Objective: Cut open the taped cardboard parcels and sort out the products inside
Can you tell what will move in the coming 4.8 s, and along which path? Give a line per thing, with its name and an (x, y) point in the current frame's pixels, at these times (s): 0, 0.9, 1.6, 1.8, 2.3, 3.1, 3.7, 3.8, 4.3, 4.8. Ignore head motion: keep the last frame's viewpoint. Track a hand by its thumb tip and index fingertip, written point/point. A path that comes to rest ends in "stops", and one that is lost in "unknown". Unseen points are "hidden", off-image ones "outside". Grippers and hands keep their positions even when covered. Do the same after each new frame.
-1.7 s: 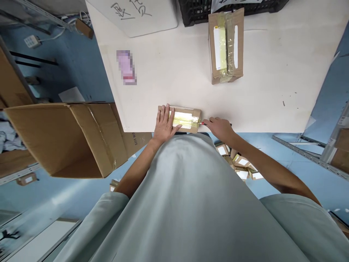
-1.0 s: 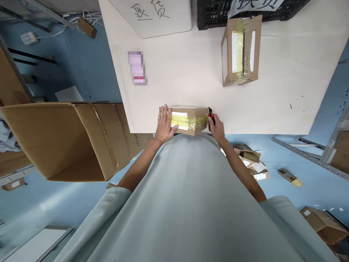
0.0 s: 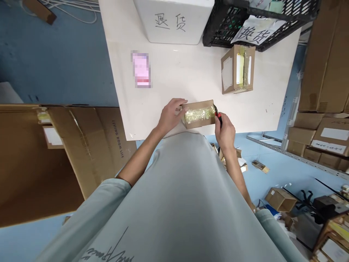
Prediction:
red and black utility knife: (218, 116) (190, 126) (189, 131) (189, 134) (190, 135) (196, 135) (222, 121) (219, 119) (216, 116) (217, 122)
left hand: (186, 108)/(188, 103) (192, 110)/(190, 107) (192, 113)/(192, 110) (191, 113)/(192, 111) (192, 112)/(192, 110) (191, 109)/(189, 107) (212, 115)/(211, 113) (212, 115)/(211, 113) (214, 115)/(213, 113) (213, 117)/(213, 117)
right hand: (216, 117)/(214, 116) (189, 128)/(191, 122) (189, 135)/(191, 133) (189, 137)/(191, 134) (190, 141)/(191, 137) (199, 138)/(198, 131) (222, 124)/(219, 120) (220, 123)/(216, 119) (218, 121)/(218, 115) (219, 129)/(220, 122)

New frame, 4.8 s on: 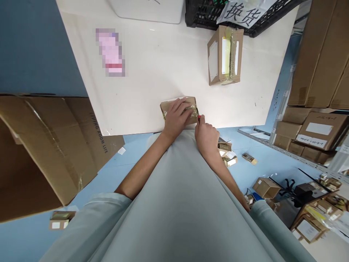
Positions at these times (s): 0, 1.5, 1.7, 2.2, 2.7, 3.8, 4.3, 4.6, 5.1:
small taped cardboard parcel: (179, 111) (180, 113) (177, 112) (164, 117) (170, 114) (179, 111) (179, 110) (183, 111) (184, 112)
red and black utility knife: (199, 118) (199, 123) (202, 132) (194, 121) (201, 118) (176, 111) (181, 110) (198, 110) (214, 110)
left hand: (193, 113)/(195, 112) (193, 112)/(196, 113) (189, 114)/(192, 110) (161, 125)/(160, 116) (153, 123)/(148, 112) (167, 117)/(167, 107) stops
right hand: (200, 125)/(203, 118) (200, 127)/(201, 125) (201, 134)/(203, 130) (189, 110)/(190, 114) (196, 108)/(198, 112) (174, 116)/(176, 111) (182, 114)/(179, 111) (197, 113)/(193, 110) (216, 113)/(209, 111)

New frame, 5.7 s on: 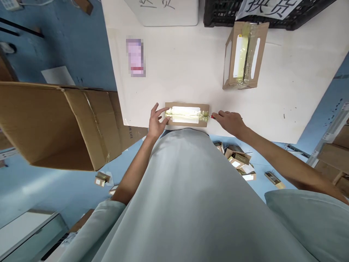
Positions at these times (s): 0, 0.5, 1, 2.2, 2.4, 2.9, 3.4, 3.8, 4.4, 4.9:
small taped cardboard parcel: (187, 115) (187, 116) (184, 116) (176, 111) (178, 112) (178, 116) (178, 115) (178, 115) stops
red and black utility knife: (217, 117) (221, 118) (220, 114) (169, 123) (151, 131) (127, 130) (125, 133) (139, 142) (187, 137) (193, 129)
left hand: (172, 116)/(168, 108) (172, 117)/(169, 110) (168, 116)/(165, 109) (161, 107)/(165, 104) (168, 104)/(169, 99) (170, 110)/(170, 107) (167, 107)/(170, 105) (166, 107)/(169, 105) (194, 118)/(198, 115) (193, 120)/(197, 116)
right hand: (220, 119)/(214, 115) (226, 123)/(218, 120) (222, 118)/(223, 117) (192, 120)/(197, 114) (181, 127)/(186, 122) (167, 129)/(175, 120) (162, 135)/(170, 127) (170, 141)/(179, 131) (202, 133)/(205, 123) (200, 125)/(204, 116)

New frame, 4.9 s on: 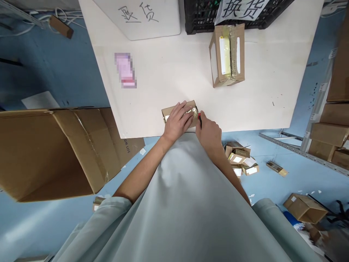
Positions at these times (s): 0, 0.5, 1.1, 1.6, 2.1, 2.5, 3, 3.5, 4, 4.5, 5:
small taped cardboard parcel: (180, 116) (181, 116) (182, 117) (185, 115) (181, 118) (172, 121) (176, 119) (195, 111) (192, 119) (190, 109) (195, 111)
red and black utility knife: (200, 118) (204, 122) (214, 112) (225, 113) (229, 108) (225, 111) (232, 135) stops
left hand: (192, 118)/(195, 114) (192, 118)/(194, 114) (192, 120)/(194, 118) (191, 118)/(192, 115) (185, 120)/(187, 112) (166, 125)/(167, 116) (159, 127)/(163, 117) (170, 114)/(177, 118) (175, 126)/(176, 118) (172, 123)/(177, 112) (174, 123)/(177, 105)
right hand: (200, 122)/(201, 113) (201, 128)/(202, 118) (201, 126)/(201, 116) (204, 131)/(204, 117) (222, 112)/(227, 105) (213, 113)/(214, 107) (200, 120)/(196, 120) (220, 114)/(211, 116) (210, 113)/(209, 100) (202, 102)/(206, 90) (218, 103)/(223, 91)

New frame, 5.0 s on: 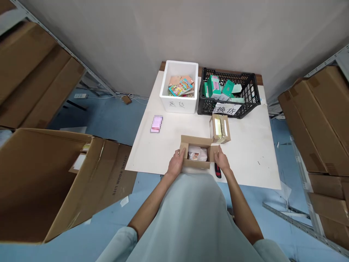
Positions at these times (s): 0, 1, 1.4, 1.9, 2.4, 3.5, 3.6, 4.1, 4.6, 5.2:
flat peach product pack with colorful print: (196, 155) (196, 155) (198, 152) (197, 150) (197, 136) (195, 122) (192, 124) (195, 129) (203, 136) (182, 99)
left hand: (179, 162)/(185, 148) (194, 156)/(195, 157) (193, 152)/(195, 152) (193, 147)/(194, 151) (192, 128)/(191, 129) (182, 103)/(192, 105) (180, 102)/(196, 104) (182, 105)/(201, 110) (192, 147)/(192, 137) (182, 107)/(171, 98)
right hand: (214, 152)/(218, 145) (206, 165)/(205, 161) (205, 161)/(204, 155) (207, 152)/(206, 153) (208, 145)/(206, 145) (202, 146)/(199, 142) (197, 149)/(193, 144) (197, 152)/(196, 149) (218, 131)/(214, 137) (191, 106)/(192, 98)

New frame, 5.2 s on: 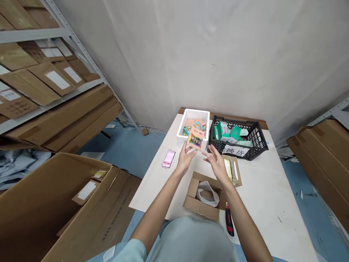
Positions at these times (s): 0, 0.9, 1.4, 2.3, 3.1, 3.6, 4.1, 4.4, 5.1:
small taped cardboard parcel: (205, 196) (206, 194) (229, 255) outside hidden hidden hidden hidden hidden
flat peach product pack with colorful print: (196, 138) (196, 123) stops
taped cardboard parcel with white labels: (232, 171) (232, 171) (232, 171) (232, 171) (232, 171) (232, 171) (230, 171) (229, 174) (215, 188)
left hand: (199, 150)/(190, 141) (190, 187)/(189, 185) (212, 230)/(212, 220) unknown
right hand: (208, 153)/(208, 144) (217, 200)/(217, 197) outside outside (253, 239)/(246, 236) (232, 182)/(230, 188) (232, 176)/(231, 186) (231, 182)/(230, 192) (227, 200)/(226, 207)

